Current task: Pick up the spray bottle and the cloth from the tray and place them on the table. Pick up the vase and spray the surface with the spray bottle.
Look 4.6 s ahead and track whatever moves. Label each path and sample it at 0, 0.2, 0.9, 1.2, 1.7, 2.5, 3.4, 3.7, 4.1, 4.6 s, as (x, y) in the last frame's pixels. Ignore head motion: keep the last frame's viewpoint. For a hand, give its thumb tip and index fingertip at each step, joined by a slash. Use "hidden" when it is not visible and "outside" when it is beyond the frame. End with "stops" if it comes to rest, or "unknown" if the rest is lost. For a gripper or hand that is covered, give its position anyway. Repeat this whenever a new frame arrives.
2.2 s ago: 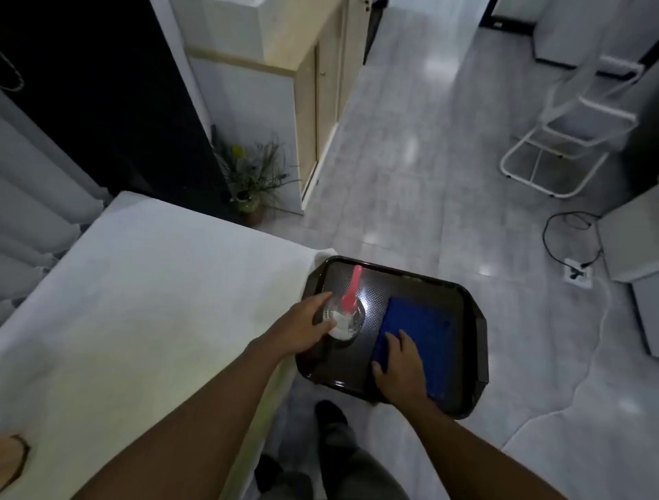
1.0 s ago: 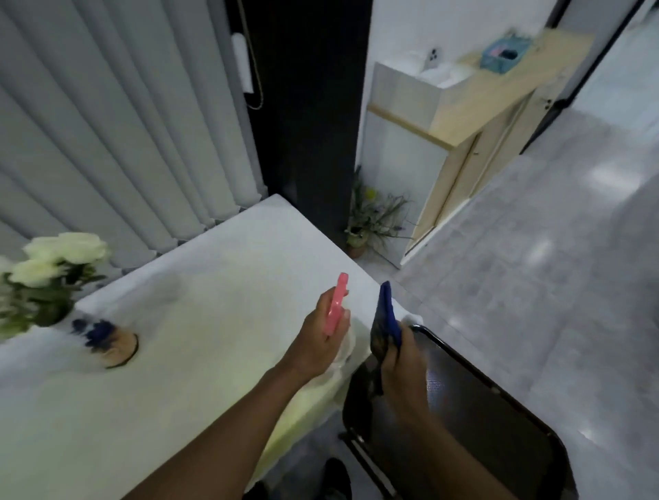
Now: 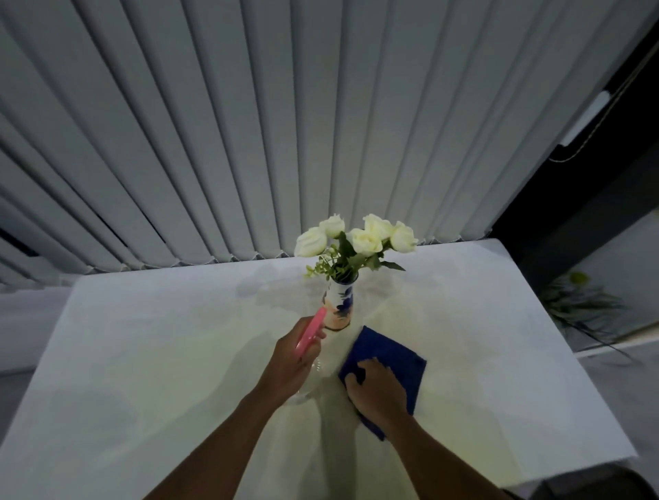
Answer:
clear spray bottle with pink trigger: (305, 361) (301, 363) (294, 378) (287, 360) (281, 352) (259, 346) (319, 358) (320, 361) (302, 357) (257, 350)
blue and white vase with white roses: (340, 295) (340, 295) (339, 292) (345, 262) (340, 226) (348, 238) (317, 224) (321, 227) (327, 245) (339, 297)
left hand: (315, 339)/(324, 319) (312, 341)/(319, 325) (307, 344)/(315, 334) (305, 318)/(314, 326) (296, 286)/(299, 324) (275, 275)/(282, 312) (333, 302)/(331, 319) (336, 310)/(333, 321) (312, 316)/(311, 332) (281, 331)/(265, 314)
right hand: (352, 372)/(359, 362) (353, 326)/(366, 307) (334, 278)/(344, 271) (339, 240)/(349, 234) (329, 203)/(338, 192) (344, 220)/(341, 204) (291, 188)/(315, 195) (294, 191)/(319, 199) (308, 217)/(333, 225) (326, 286)/(338, 283)

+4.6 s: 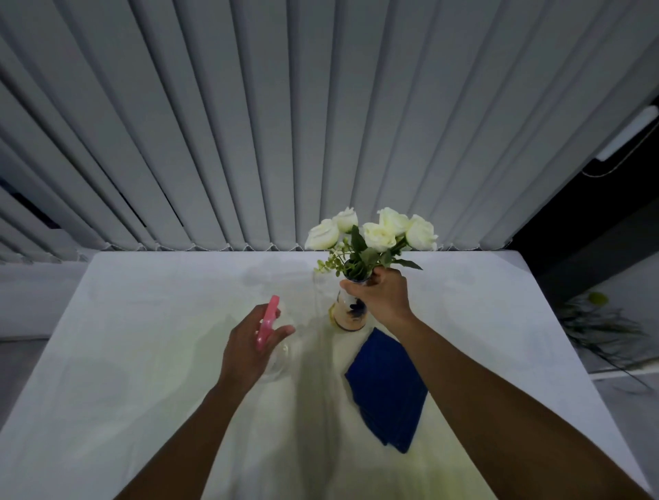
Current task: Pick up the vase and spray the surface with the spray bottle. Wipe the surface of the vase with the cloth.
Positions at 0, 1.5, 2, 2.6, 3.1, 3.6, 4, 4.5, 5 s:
blue cloth: (385, 389) (385, 389) (405, 354) (397, 218) (343, 273) (401, 292) (429, 193) (358, 286) (370, 308)
blue and white vase with white roses: (352, 297) (355, 294) (360, 283) (373, 229) (358, 203) (364, 209) (363, 212) (349, 207) (362, 218)
left hand: (294, 326)/(279, 307) (366, 289)/(356, 278) (370, 262)/(360, 253) (391, 174)/(378, 185) (385, 144)/(363, 165) (374, 150)/(370, 165) (368, 151)/(371, 172) (353, 146)/(356, 167) (366, 156)/(368, 164)
right hand: (342, 284)/(355, 283) (361, 407)/(374, 363) (422, 347)/(416, 340) (410, 224)/(408, 188) (353, 307)/(338, 284) (425, 285)/(421, 274) (444, 189)/(440, 172) (380, 315)/(370, 283) (389, 294)/(386, 281)

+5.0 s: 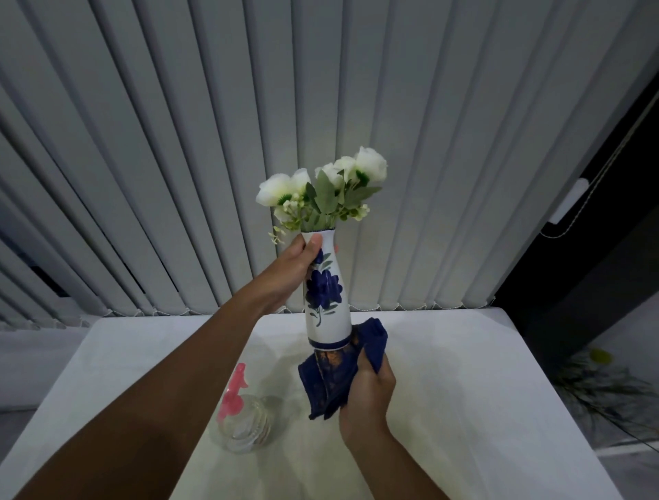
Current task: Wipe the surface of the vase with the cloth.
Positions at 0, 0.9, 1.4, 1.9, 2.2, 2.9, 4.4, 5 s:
blue cloth: (340, 369) (330, 279) (339, 382) (336, 304) (341, 361) (366, 350) (336, 368) (349, 380)
blue and white vase with white roses: (324, 283) (316, 291) (305, 284) (314, 283) (312, 273) (310, 290) (313, 283) (311, 300)
left hand: (322, 233)/(330, 237) (318, 244)/(326, 253) (298, 236)/(307, 242) (306, 237)/(316, 240) (295, 229)/(307, 233) (314, 242)/(319, 250) (297, 239)/(313, 245) (313, 252)/(319, 255)
right hand: (354, 354)/(349, 341) (327, 307)/(333, 263) (348, 395)/(336, 357) (341, 339)/(339, 296) (354, 354)/(345, 338) (370, 349)/(364, 326) (348, 347)/(341, 335) (366, 379)/(363, 354)

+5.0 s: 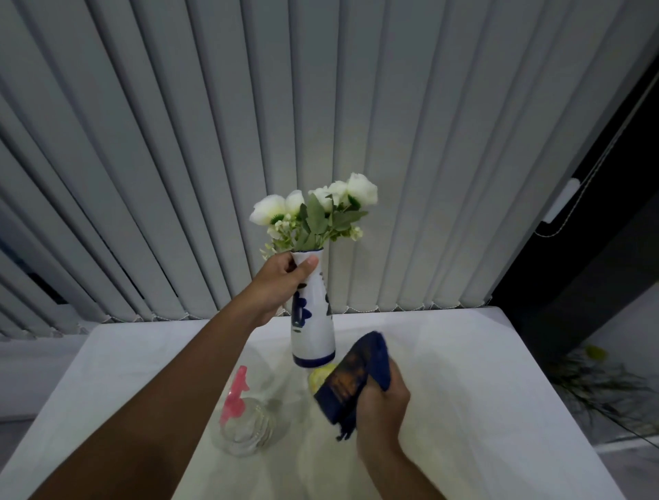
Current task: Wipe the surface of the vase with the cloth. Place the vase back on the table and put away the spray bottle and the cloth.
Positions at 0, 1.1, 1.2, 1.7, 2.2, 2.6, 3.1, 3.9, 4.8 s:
clear spray bottle with pink trigger: (242, 416) (242, 416) (242, 416) (242, 416) (242, 416) (242, 416) (242, 416) (247, 406) outside
blue cloth: (350, 381) (344, 383) (343, 375) (359, 408) (374, 409) (379, 420) (371, 423) (346, 418) outside
blue and white vase with white roses: (311, 303) (324, 298) (328, 300) (326, 329) (331, 356) (327, 359) stops
left hand: (313, 256)/(319, 259) (313, 254)/(326, 257) (319, 258)/(330, 259) (327, 296)/(326, 293) (338, 348)/(334, 332) (330, 354)/(326, 338) (284, 341)/(291, 344) (249, 411)/(257, 397) outside
right hand: (367, 380)/(363, 355) (361, 358)/(353, 356) (359, 350)/(350, 349) (373, 408)/(360, 388) (386, 439)/(371, 404) (377, 447)/(361, 413) (370, 447)/(354, 414) (356, 450)/(345, 412) outside

